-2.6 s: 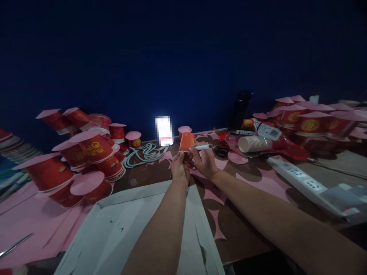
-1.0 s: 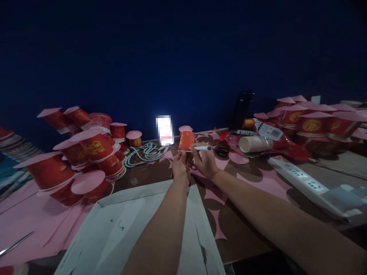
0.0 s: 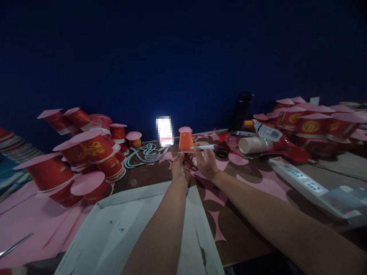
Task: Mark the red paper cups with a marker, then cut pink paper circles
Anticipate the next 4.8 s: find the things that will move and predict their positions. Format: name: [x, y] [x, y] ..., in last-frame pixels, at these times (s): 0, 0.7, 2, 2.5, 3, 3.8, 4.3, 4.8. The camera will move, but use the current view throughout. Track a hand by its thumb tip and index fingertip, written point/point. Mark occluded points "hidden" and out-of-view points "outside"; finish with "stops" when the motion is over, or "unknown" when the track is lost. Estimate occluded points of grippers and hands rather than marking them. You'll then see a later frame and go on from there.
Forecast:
right hand: [197, 148]/[194, 146] [196, 148]/[194, 147] [195, 148]/[192, 147] [195, 144]/[196, 143] [197, 143]/[200, 139] [193, 150]/[191, 148] [193, 150]/[191, 149] [192, 151]/[190, 151]

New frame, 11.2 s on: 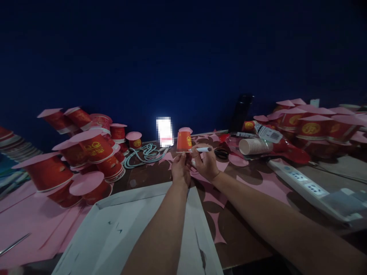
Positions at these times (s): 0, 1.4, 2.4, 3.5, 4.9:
right hand: [195, 150]/[193, 150] [200, 141]/[198, 143] [197, 148]/[192, 144] [194, 150]/[191, 147] [194, 150]/[192, 149]

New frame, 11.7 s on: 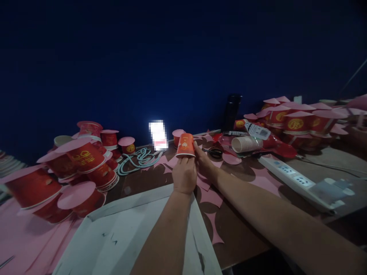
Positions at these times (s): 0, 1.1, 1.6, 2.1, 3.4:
red paper cup with gold print: [186, 145] [201, 142] [185, 148] [187, 147] [175, 145]
left hand: [194, 161]/[194, 160] [210, 169]/[214, 155] [193, 161]/[195, 160] [182, 156]/[183, 153] [174, 154]/[174, 153]

